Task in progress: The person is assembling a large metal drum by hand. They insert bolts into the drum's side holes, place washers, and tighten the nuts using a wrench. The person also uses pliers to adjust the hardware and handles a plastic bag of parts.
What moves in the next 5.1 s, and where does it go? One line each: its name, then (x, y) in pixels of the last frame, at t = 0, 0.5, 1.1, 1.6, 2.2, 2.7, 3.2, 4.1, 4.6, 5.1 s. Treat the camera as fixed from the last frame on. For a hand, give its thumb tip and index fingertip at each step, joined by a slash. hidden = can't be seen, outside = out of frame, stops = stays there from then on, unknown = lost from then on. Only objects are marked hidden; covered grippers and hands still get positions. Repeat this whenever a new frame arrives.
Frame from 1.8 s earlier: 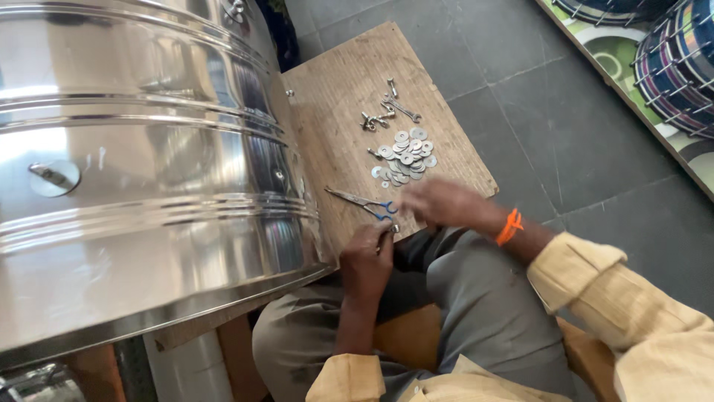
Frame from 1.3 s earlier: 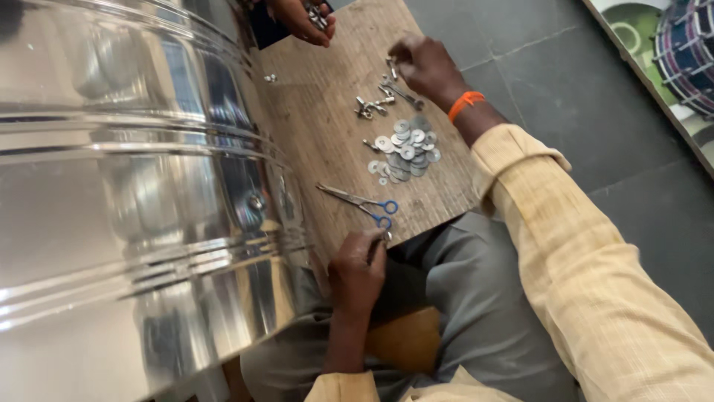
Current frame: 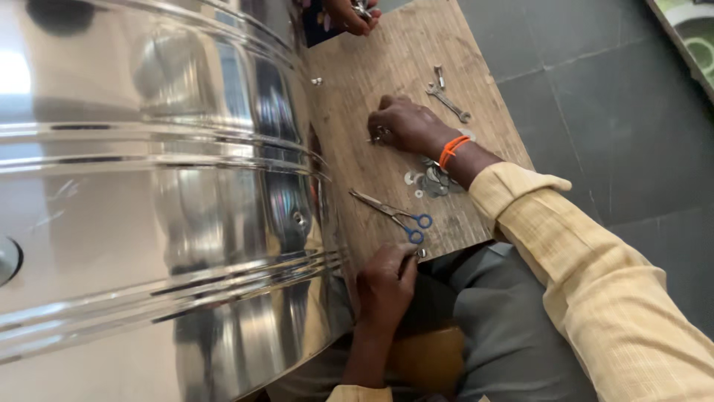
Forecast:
small steel wrench: (448, 103) (448, 103) (448, 103) (448, 103) (447, 111) (446, 117) hidden hidden (451, 110) (451, 110)
bunch of steel bolts: (379, 134) (387, 118) (397, 96) stops
steel eye bolt: (419, 252) (419, 257) (416, 255) (416, 256) (414, 255) (411, 248) (416, 250) (453, 237) (451, 225) (445, 245)
left hand: (414, 263)/(413, 252) (412, 262)/(413, 251) (408, 263)/(407, 251) (411, 261)/(410, 251) (411, 260)/(409, 251) (410, 258)/(409, 251) (414, 259)/(410, 253) (448, 243)/(441, 237) (450, 241)/(444, 233) (441, 246)/(440, 242)
right hand: (378, 146)/(375, 140) (385, 144)/(373, 132) (439, 74)/(432, 59) (420, 79)/(412, 61) (401, 95)/(398, 85) (444, 110)/(445, 97) (378, 171)/(384, 161) (459, 237)/(456, 230) (458, 231)/(455, 214) (460, 249)/(455, 241)

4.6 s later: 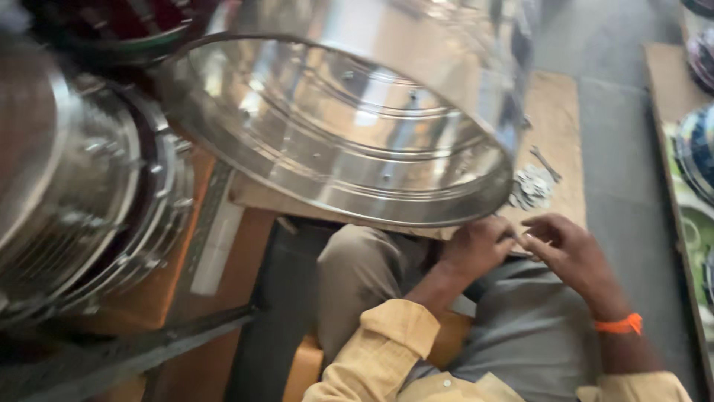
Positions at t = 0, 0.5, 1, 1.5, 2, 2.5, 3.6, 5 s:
steel eye bolt: (521, 232) (507, 245) (598, 144) (561, 168) (526, 191) (492, 214) (553, 132) hidden
small steel nut: hidden (503, 244) (491, 228) hidden hidden hidden (470, 227) hidden
flat steel washer: hidden hidden hidden (543, 184) (524, 195) hidden hidden hidden
left hand: (515, 243)/(510, 235) (502, 245)/(499, 242) (485, 228)/(490, 224) (477, 219)/(486, 217) (487, 223)/(491, 217) (489, 225)/(488, 223) (465, 206)/(472, 206) (464, 217)/(461, 215)
right hand: (526, 239)/(527, 226) (522, 251)/(519, 244) (595, 149)/(594, 143) (531, 194)/(540, 178) (527, 195)/(527, 193) (491, 221)/(500, 227) (590, 127)/(562, 116) (562, 149)/(573, 117)

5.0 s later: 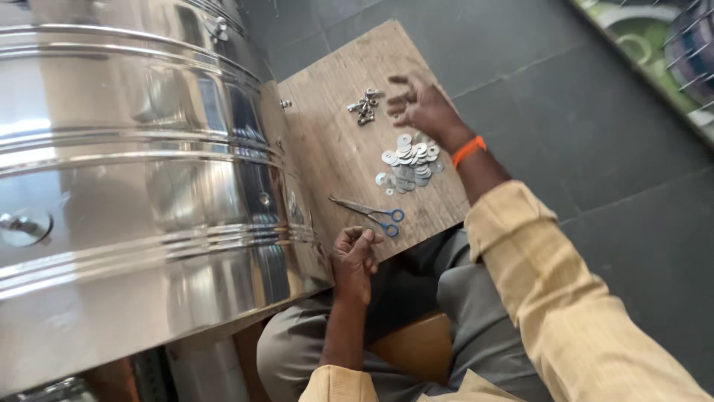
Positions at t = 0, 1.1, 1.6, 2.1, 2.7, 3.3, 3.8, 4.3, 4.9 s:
steel eye bolt: hidden (374, 227) (300, 193) (249, 212) (259, 210) (263, 217) (265, 206) hidden hidden
small steel nut: hidden hidden hidden (309, 333) (309, 328) (264, 311) hidden hidden hidden
flat steel washer: hidden hidden (305, 193) (240, 219) (255, 212) (260, 217) (255, 213) hidden hidden
left hand: (368, 232)/(366, 232) (372, 230)/(377, 217) (351, 313)/(348, 292) (303, 336)/(297, 321) (306, 334)/(303, 319) (265, 319)/(261, 312) (249, 300)/(248, 302) (270, 295)/(276, 287) (278, 272)/(252, 266)
right hand: (404, 109)/(392, 75) (381, 229)/(381, 224) (317, 189)/(312, 182) (264, 208)/(268, 198) (265, 215)/(257, 196) (264, 219)/(261, 210) (278, 209)/(275, 196) (365, 185)/(366, 178) (340, 216)/(336, 203)

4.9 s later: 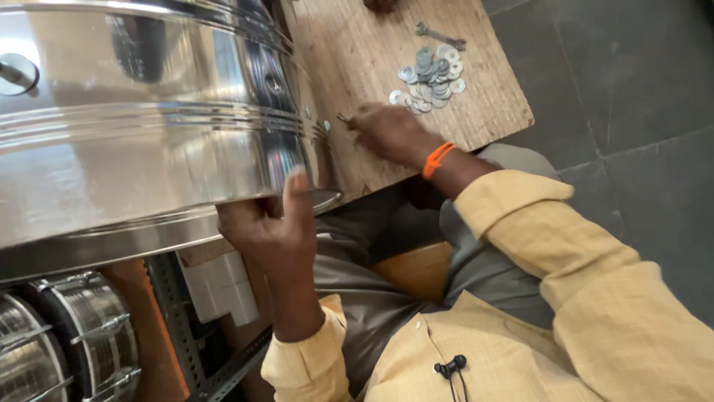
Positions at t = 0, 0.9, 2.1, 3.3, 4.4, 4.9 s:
blue-handled scissors: hidden hidden (362, 140) hidden hidden (248, 156)
left hand: (295, 169)/(268, 163) (273, 164)/(290, 189) (263, 189)/(280, 206) (290, 204)/(269, 172) (299, 181)/(290, 154) (305, 175)/(297, 159)
right hand: (359, 142)/(356, 128) (361, 120)/(358, 120) (375, 143)/(375, 128) (230, 141)/(239, 137) (297, 199)/(296, 191) (318, 66)/(317, 60)

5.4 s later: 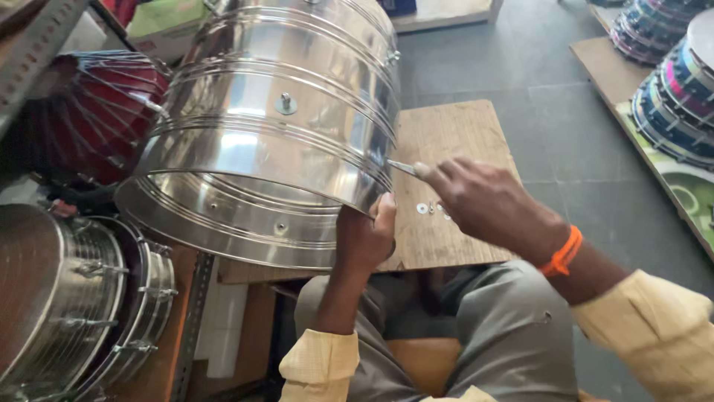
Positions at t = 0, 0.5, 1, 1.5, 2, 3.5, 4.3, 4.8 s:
blue-handled scissors: (417, 171) (412, 157) (419, 168) (412, 157) (411, 163) (419, 162) (433, 157) (442, 154)
left hand: (389, 198)/(384, 184) (395, 205)/(391, 190) (390, 194)/(385, 177) (396, 205)/(391, 185) (392, 197)/(388, 186) (386, 195)/(381, 173) (388, 198)/(381, 189) (377, 194)/(368, 182)
right hand: (445, 191)/(422, 163) (430, 163)/(426, 158) (434, 185)/(423, 161) (421, 155)/(430, 149) (450, 181)/(417, 153) (417, 151)/(418, 165) (406, 137)/(415, 147) (459, 154)/(455, 145)

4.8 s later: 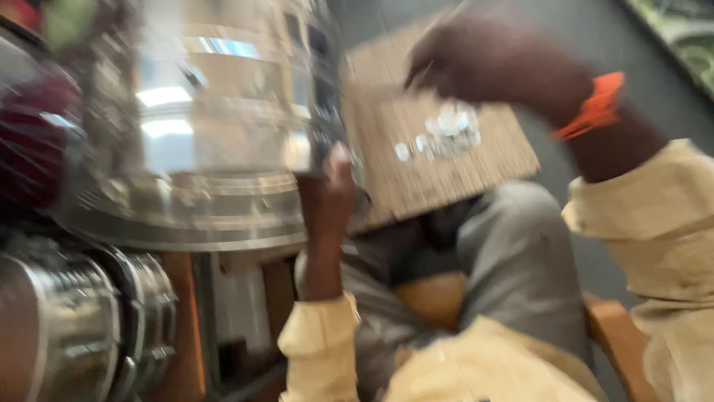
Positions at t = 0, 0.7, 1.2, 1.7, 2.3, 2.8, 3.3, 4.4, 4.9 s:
blue-handled scissors: (402, 88) (431, 163) stops
steel eye bolt: (417, 143) (417, 143) hidden hidden (433, 171) (423, 169) (431, 158) (419, 161) (390, 100)
small steel nut: hidden (340, 224) hidden hidden hidden hidden hidden hidden (391, 240)
flat steel washer: (402, 151) (402, 151) hidden hidden (431, 173) (421, 172) (427, 158) (418, 160) (396, 98)
left hand: (344, 151)/(334, 139) (340, 227)/(336, 211) (399, 242)/(409, 240) (437, 201)/(442, 200) (424, 179)/(425, 174) (418, 178)/(417, 176) (414, 172)/(413, 169) (421, 168)/(419, 170) (389, 248)/(392, 224)
right hand: (424, 83)/(419, 72) (434, 153)/(429, 146) (414, 143)/(410, 142) (419, 147)/(417, 148) (434, 176)/(434, 170) (429, 172)/(425, 168) (436, 155)/(426, 146) (427, 161)/(425, 161) (402, 104)/(398, 100)

